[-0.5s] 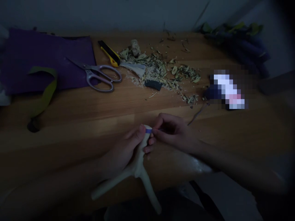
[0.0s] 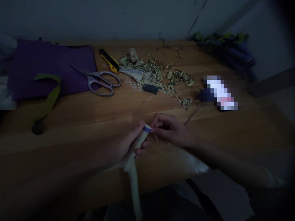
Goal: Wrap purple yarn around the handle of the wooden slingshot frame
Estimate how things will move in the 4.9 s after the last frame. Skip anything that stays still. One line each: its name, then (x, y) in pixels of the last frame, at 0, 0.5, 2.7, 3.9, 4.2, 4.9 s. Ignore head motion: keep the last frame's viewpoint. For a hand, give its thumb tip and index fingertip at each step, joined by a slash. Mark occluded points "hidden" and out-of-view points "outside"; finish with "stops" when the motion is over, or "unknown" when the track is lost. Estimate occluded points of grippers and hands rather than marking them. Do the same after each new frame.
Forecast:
Y-shaped wooden slingshot frame: (130, 161) (132, 160) (123, 182) (129, 177) (129, 178) (131, 178)
left hand: (146, 125)/(149, 138) (150, 134)/(151, 134) (147, 139)/(147, 149) (150, 135)/(154, 147) (146, 131)/(155, 146) (155, 140)/(150, 155)
right hand: (150, 133)/(153, 132) (150, 130)/(143, 125) (154, 143)/(155, 145) (155, 139)/(162, 138) (154, 139)/(162, 138) (151, 136)/(157, 134)

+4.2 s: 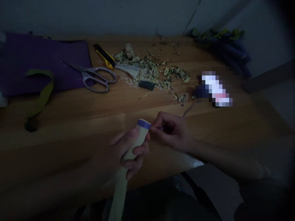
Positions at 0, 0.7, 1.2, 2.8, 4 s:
Y-shaped wooden slingshot frame: (124, 171) (126, 171) (139, 163) (123, 183) (116, 168)
purple yarn strand: (186, 113) (185, 116) (183, 115) (176, 119) (180, 117)
left hand: (141, 126)/(150, 140) (149, 134)/(145, 149) (154, 164)/(150, 161) (146, 145)/(143, 154) (143, 153)/(140, 146)
right hand: (149, 134)/(157, 133) (146, 131)/(153, 129) (148, 143)/(148, 144) (150, 142)/(153, 145) (151, 137)/(153, 139)

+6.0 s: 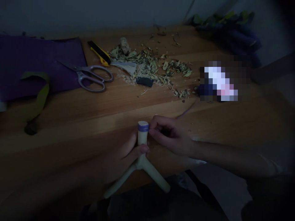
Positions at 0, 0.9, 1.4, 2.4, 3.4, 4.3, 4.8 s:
Y-shaped wooden slingshot frame: (142, 161) (135, 173) (134, 175) (130, 179) (128, 179) (132, 183) (127, 185)
purple yarn strand: (183, 114) (180, 116) (179, 116) (181, 117) (182, 117) (182, 117) (183, 120)
left hand: (149, 144)/(150, 146) (140, 134)/(144, 155) (140, 134)/(142, 159) (146, 137)/(141, 161) (142, 133)/(139, 160) (149, 164)/(143, 182) (161, 162)/(154, 176)
right hand: (149, 133)/(154, 139) (148, 141)/(149, 146) (146, 140)/(151, 152) (148, 144)/(155, 151) (148, 141)/(156, 149) (141, 134)/(156, 143) (141, 132)/(159, 140)

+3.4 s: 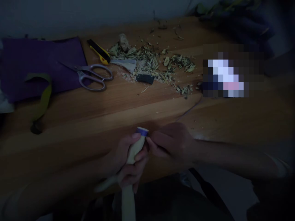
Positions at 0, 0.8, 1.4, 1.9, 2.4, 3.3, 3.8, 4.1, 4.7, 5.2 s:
Y-shaped wooden slingshot frame: (127, 178) (131, 183) (127, 184) (127, 179) (129, 174) (132, 174) (123, 164) (122, 171) (127, 169) (128, 169)
purple yarn strand: (183, 115) (183, 115) (184, 117) (191, 109) (181, 116) (183, 122) (183, 111) (155, 127) (180, 115) (182, 116)
left hand: (141, 132)/(139, 159) (148, 164)/(142, 181) (161, 162)/(154, 175) (150, 142)/(144, 158) (148, 141)/(146, 149) (151, 139)/(150, 146) (136, 131)/(137, 142) (132, 128)/(135, 148) (141, 129)/(141, 147) (141, 129)/(143, 151)
right hand: (148, 140)/(157, 148) (141, 132)/(156, 141) (141, 131)/(160, 139) (156, 126)/(173, 138) (166, 159)/(163, 168) (175, 195)/(173, 197) (174, 149)/(176, 155) (165, 130)/(173, 136) (146, 145)/(150, 150) (150, 140)/(157, 148)

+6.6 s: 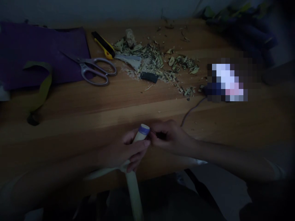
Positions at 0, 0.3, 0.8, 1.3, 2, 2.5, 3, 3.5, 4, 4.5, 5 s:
Y-shaped wooden slingshot frame: (129, 168) (127, 172) (127, 171) (131, 164) (138, 182) (124, 165) (137, 162) (128, 171) (134, 167) (131, 168) (122, 165)
purple yarn strand: (185, 117) (185, 116) (187, 114) (193, 111) (205, 110) (199, 111) (193, 110) (197, 112) (207, 106) (205, 105) (196, 109)
left hand: (152, 142)/(140, 153) (147, 138)/(138, 153) (146, 137)/(136, 161) (142, 132)/(135, 146) (150, 127)/(146, 148) (143, 112)/(144, 136) (145, 115)/(149, 141) (149, 114)/(143, 143) (154, 147)/(150, 129) (150, 133)/(141, 161) (147, 129)/(140, 145)
right hand: (150, 139)/(156, 145) (149, 138)/(158, 144) (149, 141)/(152, 144) (152, 159)/(156, 135) (157, 131)/(160, 131) (152, 121)/(145, 130) (148, 119)/(142, 124) (155, 124)/(140, 117) (155, 130)/(146, 120) (162, 121)/(163, 119) (153, 118)/(157, 122)

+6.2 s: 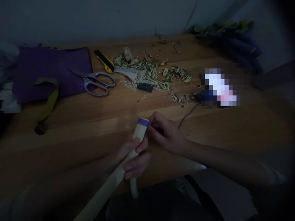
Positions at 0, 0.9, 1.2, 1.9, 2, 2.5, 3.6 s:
Y-shaped wooden slingshot frame: (123, 169) (138, 171) (135, 171) (128, 170) (127, 171) (125, 172) (109, 182)
purple yarn strand: (184, 118) (183, 119) (182, 119) (181, 120) (181, 120) (182, 120) (179, 120)
left hand: (142, 139)/(138, 153) (137, 131)/(147, 143) (137, 131)/(146, 144) (139, 134)/(141, 148) (139, 134)/(140, 150) (144, 139)/(138, 153) (152, 160)/(139, 172)
right hand: (147, 128)/(150, 129) (145, 130)/(147, 135) (146, 130)/(148, 135) (144, 136)/(147, 139) (144, 137)/(147, 141) (145, 139)/(148, 142) (143, 148)/(146, 149)

